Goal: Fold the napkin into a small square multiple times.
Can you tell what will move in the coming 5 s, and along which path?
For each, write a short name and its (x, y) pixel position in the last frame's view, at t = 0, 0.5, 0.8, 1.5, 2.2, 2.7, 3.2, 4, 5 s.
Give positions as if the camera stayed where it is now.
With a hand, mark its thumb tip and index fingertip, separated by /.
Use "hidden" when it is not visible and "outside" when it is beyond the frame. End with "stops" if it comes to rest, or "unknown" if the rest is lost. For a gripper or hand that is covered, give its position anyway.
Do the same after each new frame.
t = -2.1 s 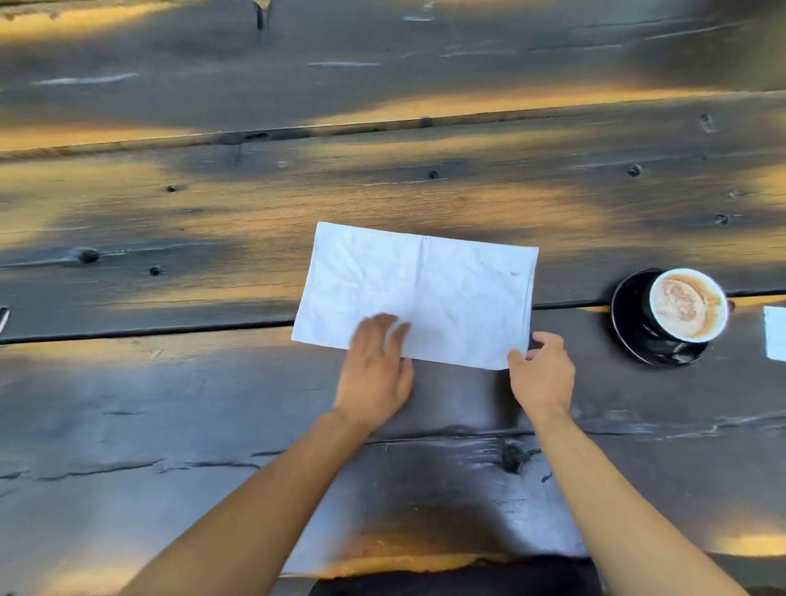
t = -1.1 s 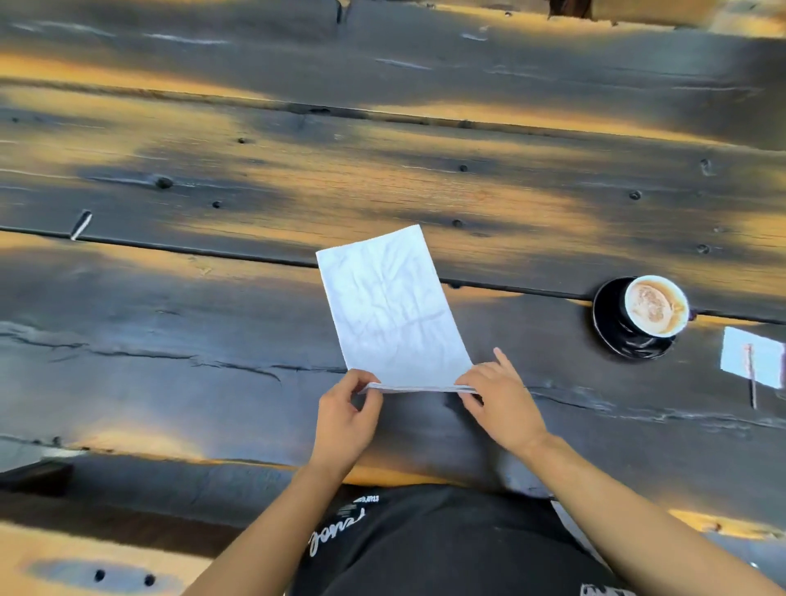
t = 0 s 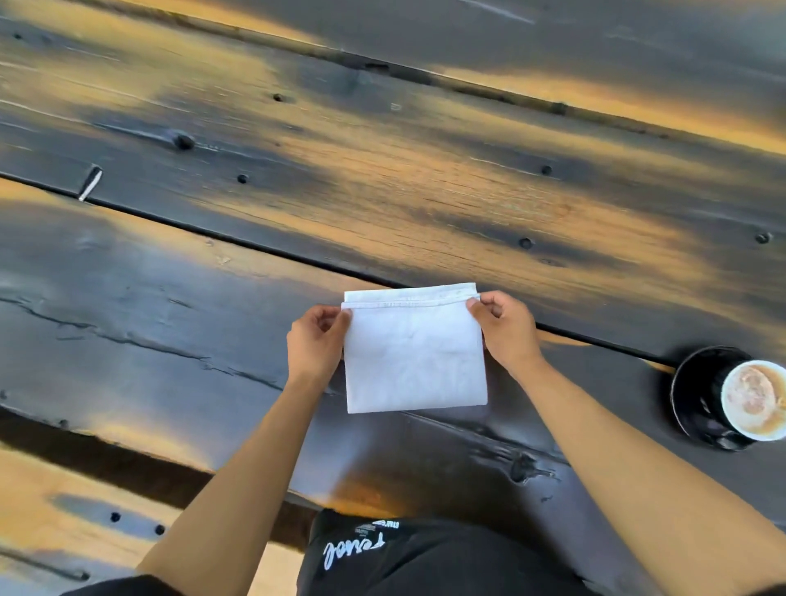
white cloth napkin: (414, 349) (415, 341) (415, 339) (413, 337) (411, 341) (412, 340) (412, 344) (413, 353) (411, 333)
left hand: (344, 309)/(344, 318) (348, 290)/(349, 300) (351, 288)/(344, 300) (369, 327)/(361, 288) (369, 364)/(364, 325) (370, 371)/(355, 329) (362, 407)/(358, 383) (356, 395)/(355, 394) (343, 313)/(339, 322)
right hand: (472, 300)/(468, 307) (475, 288)/(474, 299) (481, 290)/(486, 296) (392, 320)/(399, 282) (377, 347)/(382, 309) (413, 362)/(430, 319) (470, 390)/(469, 368) (482, 397)/(474, 393) (476, 303)/(469, 301)

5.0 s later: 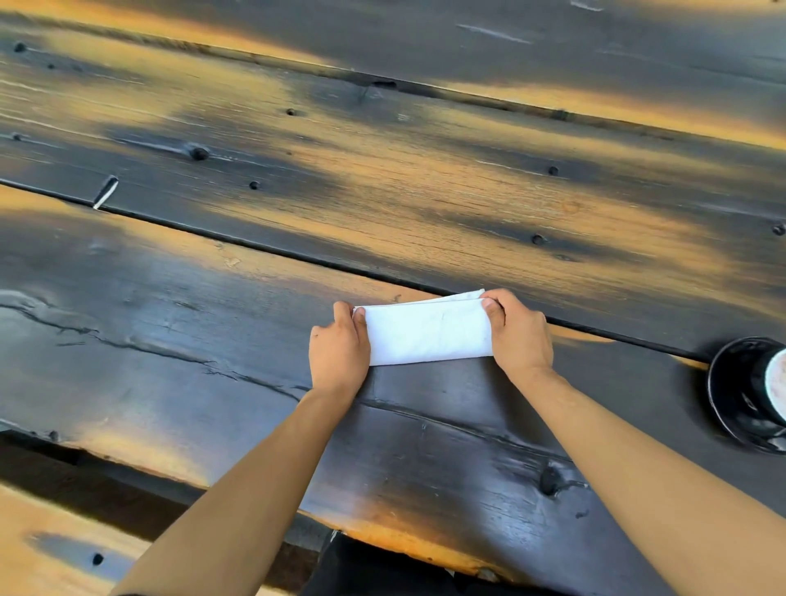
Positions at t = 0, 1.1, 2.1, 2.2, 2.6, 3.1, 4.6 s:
white cloth napkin: (425, 331) (417, 323) (406, 340) (408, 339) (410, 340) (408, 341) (417, 377)
left hand: (354, 310)/(349, 321) (345, 308)/(335, 310) (403, 347)/(386, 301) (375, 338)/(355, 295) (425, 338)/(409, 291) (409, 342)/(388, 296) (395, 459)/(397, 430)
right hand: (491, 297)/(484, 298) (478, 302)/(490, 285) (461, 340)/(465, 307) (462, 340)/(465, 308) (461, 339)/(463, 305) (460, 339)/(463, 307) (430, 426)/(424, 432)

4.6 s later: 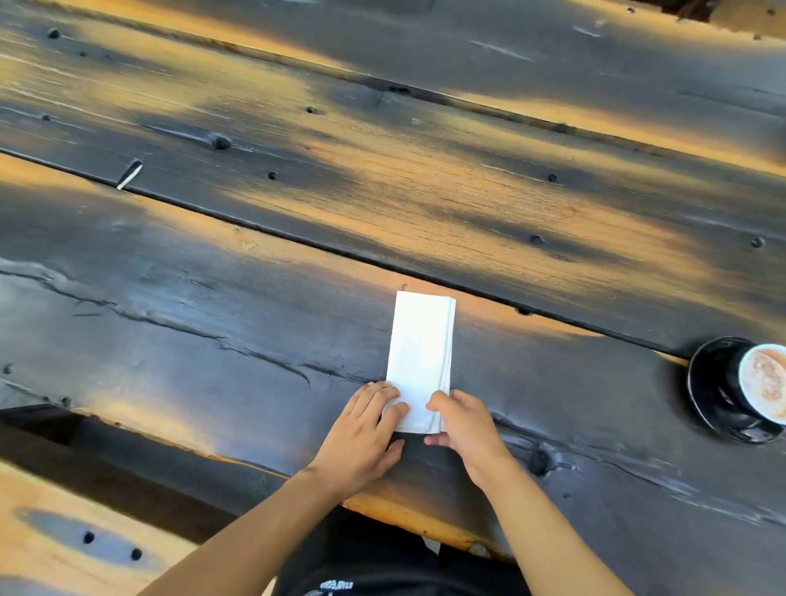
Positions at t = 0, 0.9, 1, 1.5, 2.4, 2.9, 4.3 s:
white cloth napkin: (420, 360) (426, 352) (427, 353) (431, 332) (429, 327) (437, 326) (425, 326)
left hand: (396, 437)/(399, 409) (392, 387)/(397, 374) (394, 386)/(399, 376) (405, 335)/(397, 338) (408, 303)/(393, 316) (408, 312)/(386, 327) (338, 331)/(315, 301)
right hand: (431, 405)/(424, 411) (448, 403)/(444, 378) (447, 402)/(444, 378) (452, 337)/(457, 340) (443, 302)/(462, 308) (465, 299)/(475, 312) (423, 311)/(438, 276)

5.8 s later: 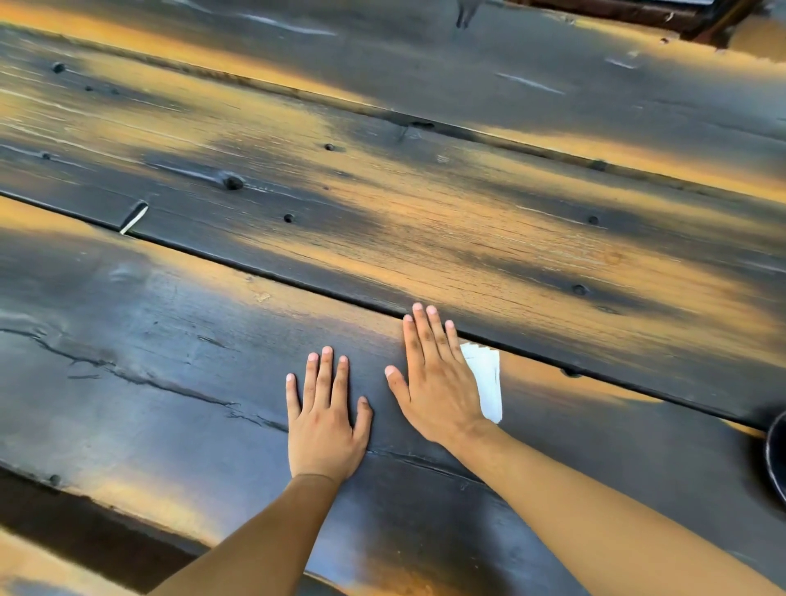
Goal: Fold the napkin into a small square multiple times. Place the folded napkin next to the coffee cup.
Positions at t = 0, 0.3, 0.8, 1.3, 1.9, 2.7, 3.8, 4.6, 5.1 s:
white cloth napkin: (464, 383) (465, 385) (458, 388) (464, 387) (457, 389) (441, 411) (692, 565) (709, 430) (712, 429)
left hand: (358, 398)/(337, 360) (358, 399)/(338, 359) (357, 398)/(336, 359) (358, 399)/(336, 359) (360, 398)/(335, 362) (418, 394)/(408, 407) (655, 558)/(631, 543) (660, 424)/(669, 418) (662, 419)/(665, 419)
right hand: (394, 364)/(416, 318) (387, 372)/(409, 324) (429, 371)/(446, 324) (404, 378)/(417, 328) (433, 356)/(453, 313) (477, 397)/(469, 414) (736, 581)/(731, 571) (762, 445)/(754, 460) (760, 460)/(752, 437)

